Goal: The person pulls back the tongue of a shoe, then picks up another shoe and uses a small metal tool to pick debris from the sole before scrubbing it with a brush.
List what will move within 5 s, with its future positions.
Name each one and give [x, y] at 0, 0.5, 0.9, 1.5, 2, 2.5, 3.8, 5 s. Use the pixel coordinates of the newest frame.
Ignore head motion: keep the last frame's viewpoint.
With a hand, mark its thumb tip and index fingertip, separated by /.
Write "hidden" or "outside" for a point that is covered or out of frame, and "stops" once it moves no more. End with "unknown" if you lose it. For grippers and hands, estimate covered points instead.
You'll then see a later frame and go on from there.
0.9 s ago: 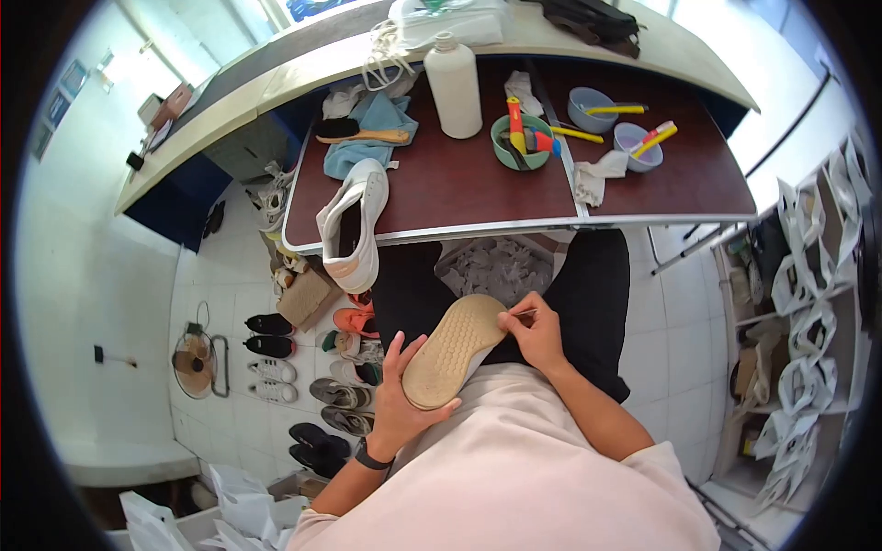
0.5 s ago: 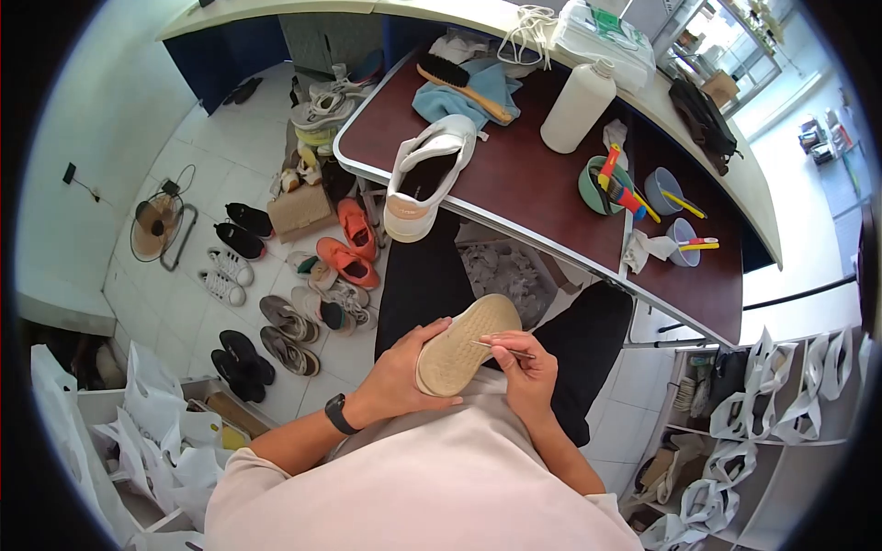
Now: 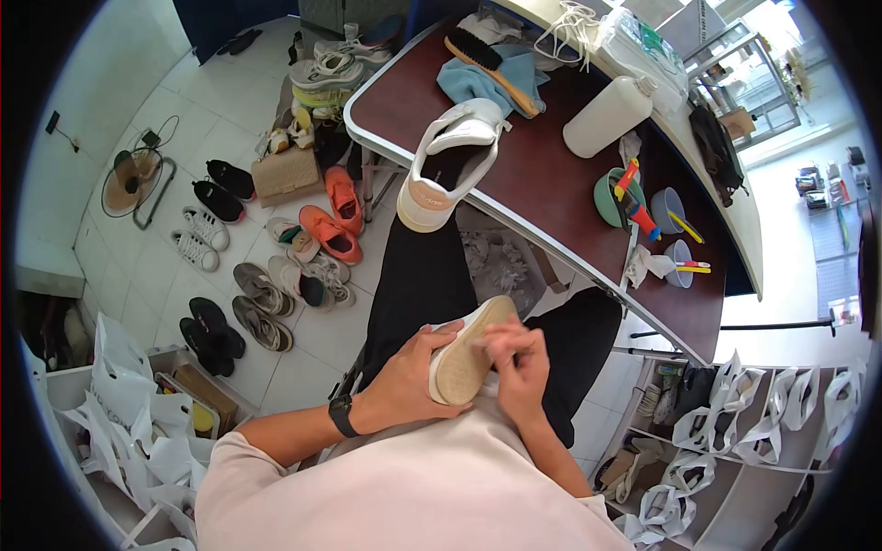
white sneaker with tan sole: [470, 353] [474, 347] [483, 361] [539, 388] [529, 363] hidden [497, 286] [501, 306]
small metal pick: [499, 347] [542, 309] hidden hidden hidden [606, 222] hidden hidden
left hand: [466, 409]/[454, 339] [459, 403]/[456, 325] [455, 426]/[486, 373] [476, 399]/[502, 390] unknown
right hand: [499, 339]/[508, 343] [551, 307]/[544, 307] [540, 304]/[525, 300] [629, 328]/[614, 338] [624, 256]/[599, 265] [592, 235]/[580, 235] [637, 272]/[641, 263] [621, 219]/[624, 201]

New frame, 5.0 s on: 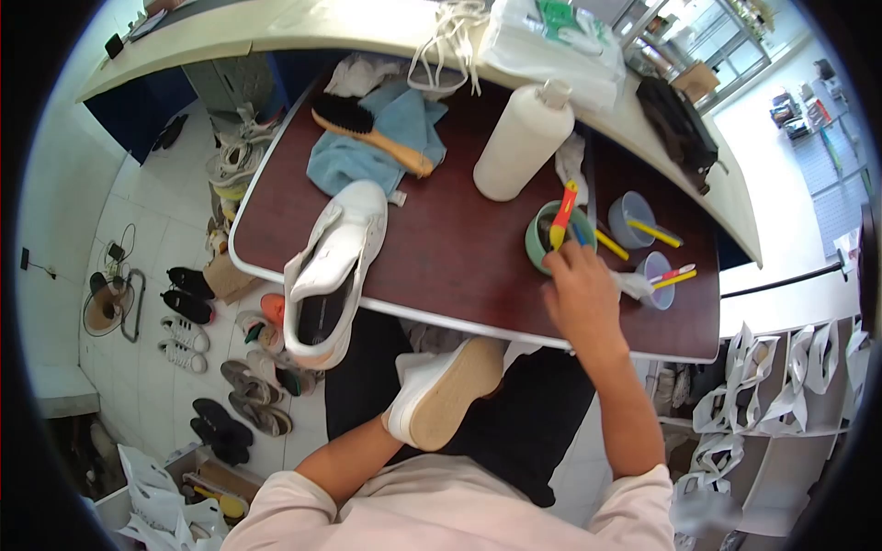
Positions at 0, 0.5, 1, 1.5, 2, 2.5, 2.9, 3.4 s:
white sneaker with tan sole: [445, 393] [444, 389] [442, 387] [439, 385] [453, 409] [445, 431] [440, 447] [434, 448]
black-handled scrub brush: [549, 240] [562, 263] [575, 268] [550, 330] [494, 392] [484, 414] [486, 401] [480, 406]
left hand: [452, 359]/[484, 363] [457, 353]/[480, 348] [451, 350]/[476, 345] [440, 355]/[459, 347] [458, 390]/[472, 380] [459, 426]/[463, 407] [441, 442]/[450, 428] [440, 445]/[449, 431]
right hand: [555, 285]/[554, 264] [587, 295]/[584, 271] [582, 300]/[590, 280] [565, 358]/[568, 339] [512, 399]/[506, 382] [483, 397]/[497, 401] [494, 383]/[507, 390] [489, 384]/[502, 392]

